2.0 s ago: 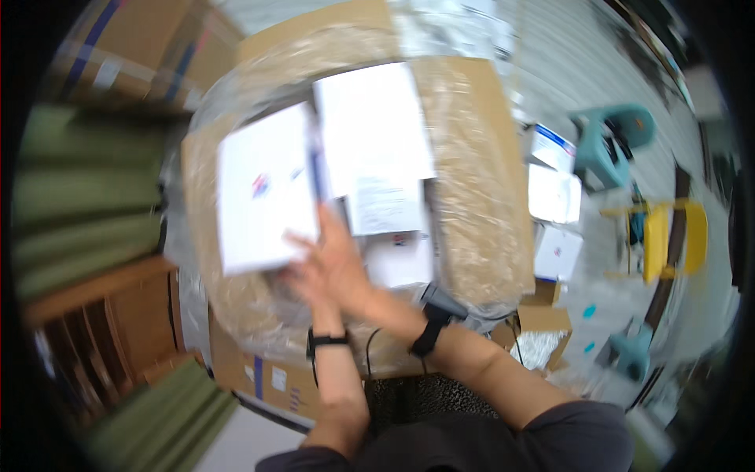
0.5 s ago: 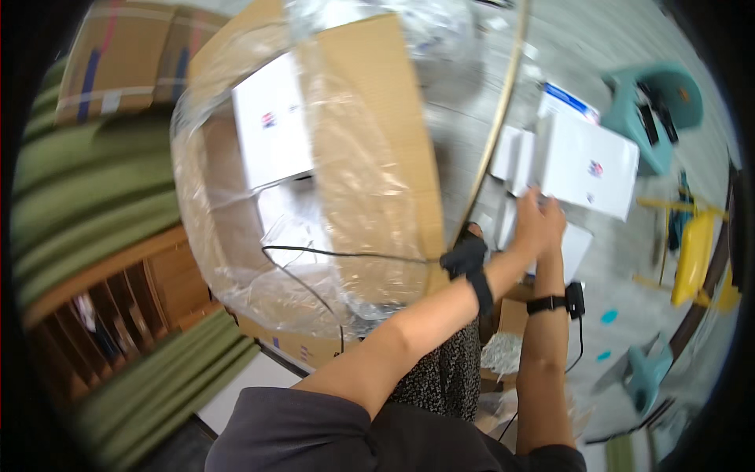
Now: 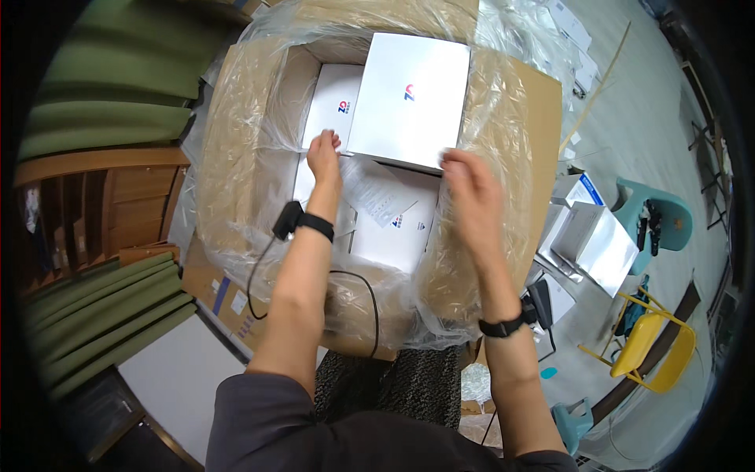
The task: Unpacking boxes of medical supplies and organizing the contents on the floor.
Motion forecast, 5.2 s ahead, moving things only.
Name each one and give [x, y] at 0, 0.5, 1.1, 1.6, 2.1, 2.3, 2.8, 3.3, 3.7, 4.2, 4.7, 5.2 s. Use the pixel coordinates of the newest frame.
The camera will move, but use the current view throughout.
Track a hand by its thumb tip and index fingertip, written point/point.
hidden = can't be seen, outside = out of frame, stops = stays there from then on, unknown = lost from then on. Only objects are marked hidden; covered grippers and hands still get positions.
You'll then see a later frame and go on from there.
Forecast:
white medical supply box with ZD logo: [409, 100] [417, 144] [366, 147] [581, 333] [557, 304] [553, 292] [570, 302] stops
left hand: [322, 133]/[328, 133] [361, 98]/[378, 109] [293, 137]/[317, 126] [603, 323]/[618, 296] [566, 316]/[586, 304] [553, 318]/[567, 305] [406, 135]/[405, 126] [334, 151]/[329, 138] [332, 139]/[318, 126] [328, 136]/[315, 120] [333, 145]/[313, 125] [331, 133]/[313, 126]
right hand: [462, 167]/[463, 149] [384, 231]/[402, 182] [382, 234]/[479, 176] [578, 372]/[579, 362] [548, 331]/[544, 327] [540, 324]/[535, 321] [560, 273]/[556, 264] [377, 155]/[381, 150] [377, 145]/[382, 143] [385, 141]/[391, 142] [388, 143]/[398, 143] [390, 143]/[397, 145]

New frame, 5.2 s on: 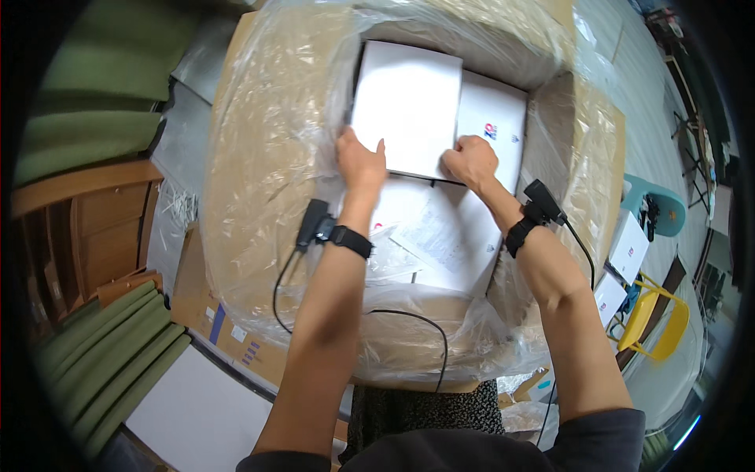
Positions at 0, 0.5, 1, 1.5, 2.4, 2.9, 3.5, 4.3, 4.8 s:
white medical supply box with ZD logo: [407, 110] [470, 180] [510, 216] [691, 249] [553, 184] hidden hidden [585, 196] [585, 196]
white medical supply box with ZD logo: [492, 127] [492, 127] [492, 127] [492, 127] [492, 127] [492, 127] [476, 129] [608, 143] [625, 253]
left hand: [388, 142]/[361, 132] [344, 203]/[332, 186] [416, 237]/[401, 214] [666, 261]/[658, 226] [618, 268]/[626, 248] [414, 165]/[397, 148] [474, 167]/[432, 126] [552, 247]/[503, 201] [603, 295]/[594, 264]
right hand: [462, 159]/[464, 160] [495, 261]/[500, 253] [507, 299]/[542, 248] [683, 297]/[690, 278] [525, 222]/[536, 206] [606, 260]/[607, 250] [495, 167]/[520, 169] [611, 275]/[654, 244] [630, 308]/[641, 297]

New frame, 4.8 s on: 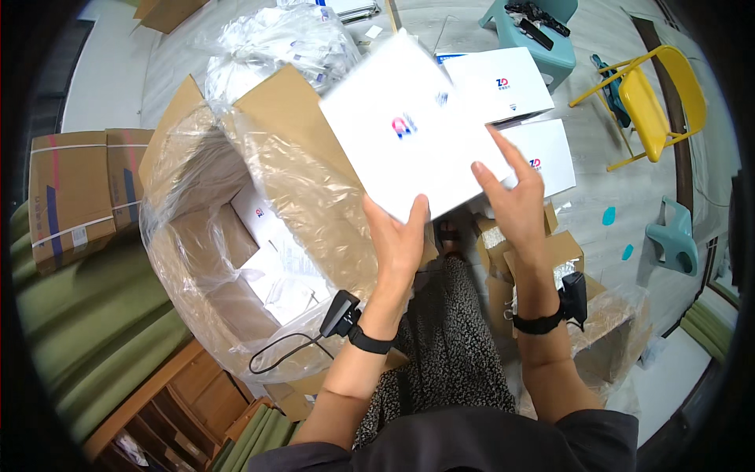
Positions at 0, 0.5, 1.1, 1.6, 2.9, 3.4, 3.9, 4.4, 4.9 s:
white medical supply box with ZD logo: [413, 125] [421, 186] [372, 202] stops
white medical supply box with ZD logo: [269, 281] [269, 281] [269, 281] [296, 279] [158, 264] [339, 109] [393, 94] [378, 92] [378, 92]
white medical supply box with ZD logo: [304, 262] [304, 262] [304, 262] [304, 262] [304, 262] [304, 262] [304, 262] [304, 262] [331, 240]
printed paper sheet: [300, 258] [300, 258] [300, 258] [300, 261] hidden hidden hidden [272, 194] [272, 194]
clear plastic pouch: [293, 301] [293, 301] [293, 301] [316, 293] [229, 289] [428, 86] [404, 148] stops
left hand: [419, 197]/[380, 183] [422, 238]/[394, 229] [356, 285]/[352, 273] [299, 294]/[300, 303] [252, 289]/[261, 269] [410, 162]/[427, 144] [438, 184]/[438, 179] [272, 276]/[275, 275] [319, 277]/[334, 284]
right hand: [479, 167]/[492, 133] [458, 223]/[467, 203] [453, 202]/[454, 196] [283, 268]/[274, 247] [155, 289]/[153, 283] outside [389, 133]/[380, 102] [305, 102]/[303, 86] [294, 236]/[278, 210]

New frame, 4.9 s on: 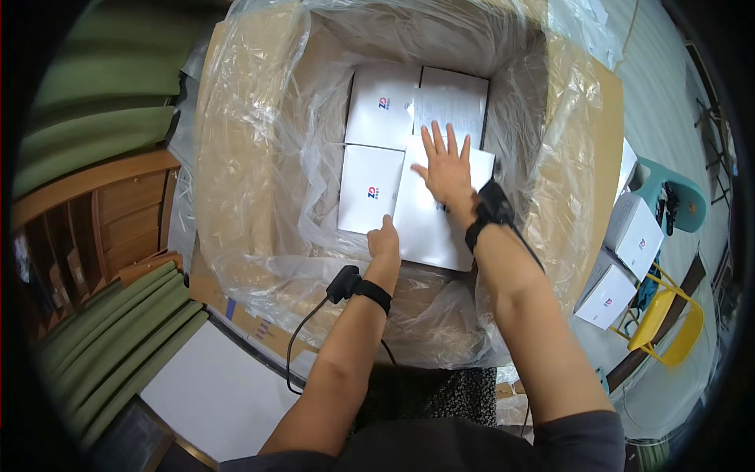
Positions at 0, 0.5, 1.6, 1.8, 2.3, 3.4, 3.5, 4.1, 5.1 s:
white medical supply box with ZD logo: [441, 205] [403, 179] [544, 302] [538, 271] [556, 229] hidden hidden hidden hidden
left hand: [387, 221]/[386, 234] [343, 213]/[363, 200] [495, 302]/[505, 302] [483, 284]/[487, 277] [495, 333]/[493, 321] [360, 190]/[346, 183] [364, 190]/[347, 183] [370, 197]/[360, 197] [361, 191]/[341, 188]
right hand: [413, 168]/[426, 130] [390, 127]/[413, 115] [576, 266]/[580, 260] [564, 247]/[574, 231] [514, 237]/[522, 214] [396, 218]/[404, 206] [396, 208]/[406, 199] [395, 210]/[408, 200] [399, 207]/[410, 206]

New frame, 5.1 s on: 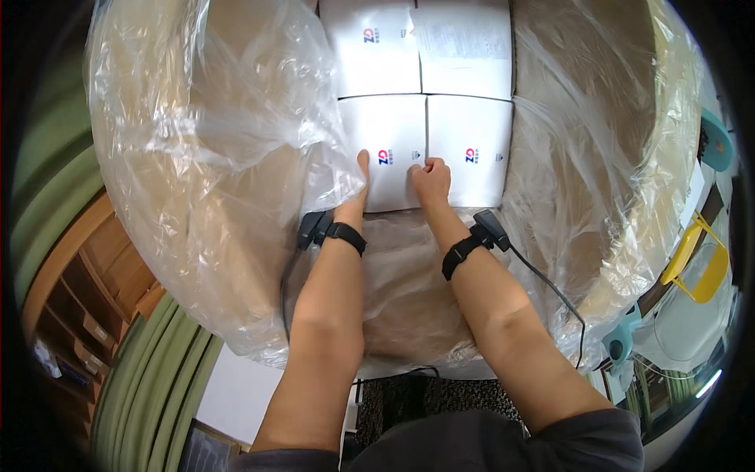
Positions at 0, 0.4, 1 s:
right hand: [415, 165]/[427, 159] [414, 137]/[426, 119] [395, 135]/[417, 121]

